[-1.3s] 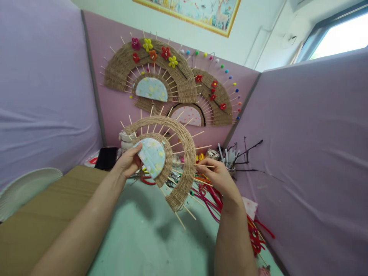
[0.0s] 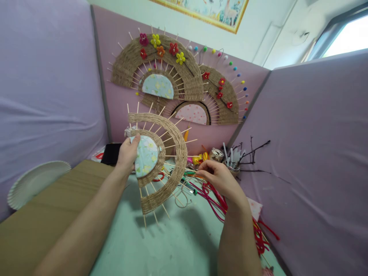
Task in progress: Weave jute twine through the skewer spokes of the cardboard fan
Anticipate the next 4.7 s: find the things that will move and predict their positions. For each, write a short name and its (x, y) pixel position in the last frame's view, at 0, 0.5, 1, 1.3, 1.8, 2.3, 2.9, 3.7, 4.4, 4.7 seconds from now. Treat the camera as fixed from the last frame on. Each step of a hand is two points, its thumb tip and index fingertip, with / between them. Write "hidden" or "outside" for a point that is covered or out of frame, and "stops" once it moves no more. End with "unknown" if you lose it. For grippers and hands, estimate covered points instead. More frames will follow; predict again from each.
jute-woven skewer fan with blue floral center: (158, 159) (160, 162) (161, 167) (160, 169) (160, 174) (159, 177) (158, 177) (159, 183) (160, 190) (163, 192)
left hand: (140, 135)/(140, 139) (144, 138)/(147, 142) (149, 138)/(149, 144) (152, 139)/(150, 146) (156, 144)/(153, 149) stops
right hand: (196, 171)/(199, 174) (200, 174)/(199, 175) (199, 166)/(202, 170) (199, 167)/(202, 170) (205, 169)/(205, 169) (201, 164)/(205, 168) (202, 164)/(203, 167) (209, 163)/(213, 162) (205, 164)/(204, 170) (210, 164)/(209, 165)

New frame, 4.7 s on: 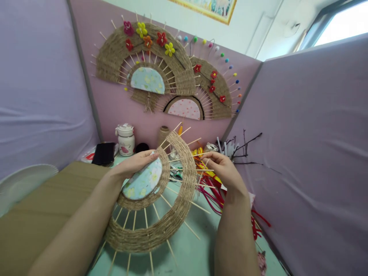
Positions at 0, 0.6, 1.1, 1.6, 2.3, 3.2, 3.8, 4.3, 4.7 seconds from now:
jute-woven skewer fan with blue floral center: (156, 190) (162, 201) (165, 209) (169, 214) (179, 232) (180, 239) (179, 216) (198, 224) (173, 227)
left hand: (160, 155)/(162, 158) (170, 164)/(171, 166) (174, 169)/(179, 169) (179, 177)/(183, 178) (190, 188)/(196, 192) (190, 197)/(191, 193) (186, 173)/(187, 177) (192, 174)/(190, 172) (173, 150)/(176, 156)
right hand: (203, 159)/(203, 160) (212, 158)/(213, 153) (203, 158)/(204, 154) (217, 155)/(220, 150) (211, 158)/(213, 154) (220, 161)/(222, 161) (213, 154)/(213, 154) (203, 155)/(203, 152) (179, 158)/(177, 159)

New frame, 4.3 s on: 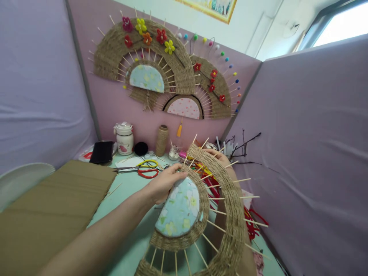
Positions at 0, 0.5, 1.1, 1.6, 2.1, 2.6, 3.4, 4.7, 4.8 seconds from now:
jute-woven skewer fan with blue floral center: (197, 222) (172, 226) (165, 230) (164, 234) (161, 227) (159, 222) (164, 220) (159, 212) (159, 212)
left hand: (191, 173)/(189, 171) (172, 149)/(175, 155) (167, 149)/(173, 153) (167, 152)/(173, 154) unknown
right hand: (203, 154)/(202, 151) (178, 157)/(176, 157) (193, 151)/(194, 156) (196, 152)/(197, 158) (201, 152)/(188, 162) (187, 159)/(185, 164) (191, 158)/(189, 164) (197, 151)/(193, 159) (197, 151)/(193, 159)

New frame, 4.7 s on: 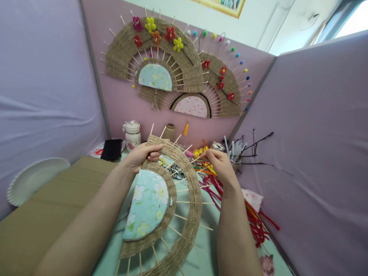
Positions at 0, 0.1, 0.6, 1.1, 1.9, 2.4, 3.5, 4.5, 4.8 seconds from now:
jute-woven skewer fan with blue floral center: (167, 209) (167, 209) (166, 208) (168, 204) (163, 194) (166, 187) (167, 174) (167, 160) (180, 161)
left hand: (163, 146)/(169, 142) (163, 146)/(169, 141) (161, 145)/(167, 137) (155, 140)/(160, 132) (143, 134)/(149, 124) (141, 132)/(146, 123) (130, 128)/(133, 120) (126, 128)/(127, 122) (130, 133)/(131, 129)
right hand: (205, 150)/(200, 158) (205, 150)/(200, 158) (209, 149)/(201, 157) (216, 148)/(202, 159) (207, 149)/(205, 154) (212, 146)/(207, 153) (215, 145)/(209, 155) (227, 144)/(208, 154) (229, 147)/(210, 156)

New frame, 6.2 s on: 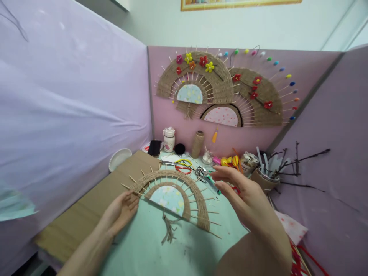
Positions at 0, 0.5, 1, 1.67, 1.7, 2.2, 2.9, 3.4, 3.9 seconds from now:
spool of jute twine: (198, 145) (198, 145) (195, 135) (172, 222) (169, 224) (140, 216) (150, 185) (179, 142) (177, 147)
left hand: (135, 193)/(136, 189) (195, 153)/(189, 143) (200, 141)/(193, 136) (166, 201)/(192, 223) (164, 201)/(189, 224) (141, 203)/(165, 208) (150, 183)/(162, 184) (175, 140)/(188, 141) (175, 145)/(182, 142)
right hand: (215, 180)/(213, 171) (307, 194)/(295, 192) (289, 180)/(275, 182) unknown

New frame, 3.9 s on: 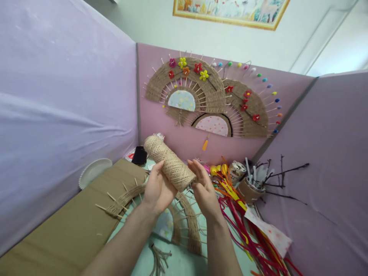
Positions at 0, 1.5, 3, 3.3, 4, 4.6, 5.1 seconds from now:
spool of jute twine: (170, 163) (160, 157) hidden (180, 170) (164, 166) (167, 172) (168, 164)
left hand: (167, 159)/(175, 156) (167, 161)/(161, 152) unknown
right hand: (190, 181)/(192, 162) (246, 173)/(238, 182) (281, 184)/(269, 201) (288, 181)/(277, 199) (197, 178)/(192, 166) (231, 169)/(226, 180) (216, 173)/(213, 186)

